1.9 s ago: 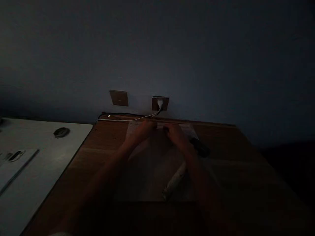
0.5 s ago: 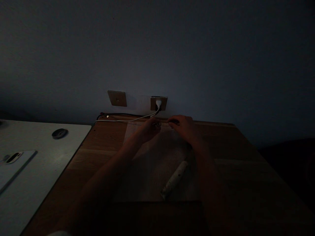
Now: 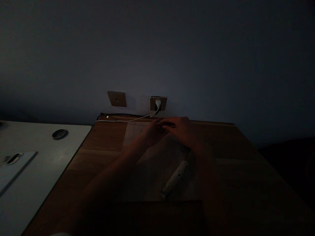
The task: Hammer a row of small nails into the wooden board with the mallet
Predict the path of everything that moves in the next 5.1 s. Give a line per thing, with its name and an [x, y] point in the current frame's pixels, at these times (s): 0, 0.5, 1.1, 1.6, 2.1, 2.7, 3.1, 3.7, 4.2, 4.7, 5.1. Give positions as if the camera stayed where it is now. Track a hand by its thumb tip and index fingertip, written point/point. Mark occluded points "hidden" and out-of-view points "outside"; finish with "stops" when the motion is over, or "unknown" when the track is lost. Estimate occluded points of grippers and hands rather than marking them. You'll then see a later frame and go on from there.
square wooden board: [158, 161] [158, 161] [158, 161] [158, 161] [162, 158] [126, 161] [123, 163] [159, 163] [169, 165] [164, 167] [164, 167]
mallet with white handle: [181, 169] [181, 169] [181, 169] [181, 169] [181, 169] [139, 177] [133, 177] [181, 179] [192, 178] stops
bunch of small nails: hidden [168, 132] [165, 142] [163, 150] [163, 150] [129, 152] [120, 157] [160, 157] [173, 156] stops
left hand: [161, 121]/[166, 122] [169, 122]/[166, 130] [167, 154]/[170, 149] [119, 178]/[129, 165] [122, 196]/[128, 174] [76, 199]/[82, 181] [73, 194]/[76, 177] [114, 206]/[124, 185] [133, 179]/[142, 172] [167, 146]/[164, 147] [164, 153]/[162, 156]
right hand: [164, 127]/[156, 125] [175, 112]/[171, 111] [184, 111]/[179, 108] [219, 110]/[215, 102] unknown

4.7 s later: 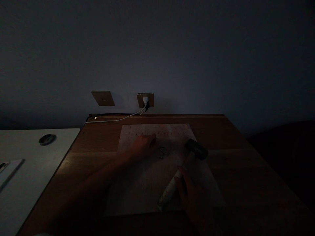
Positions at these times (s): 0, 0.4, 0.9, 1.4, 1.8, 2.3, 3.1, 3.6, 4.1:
left hand: [157, 142]/[154, 143] [154, 149]/[153, 152] [156, 149]/[153, 151] [156, 150]/[156, 147] stops
right hand: [178, 176]/[175, 167] [177, 179]/[174, 166] [179, 177]/[175, 166] [180, 177]/[177, 166] [181, 176]/[177, 166] [180, 175]/[176, 165] outside unknown

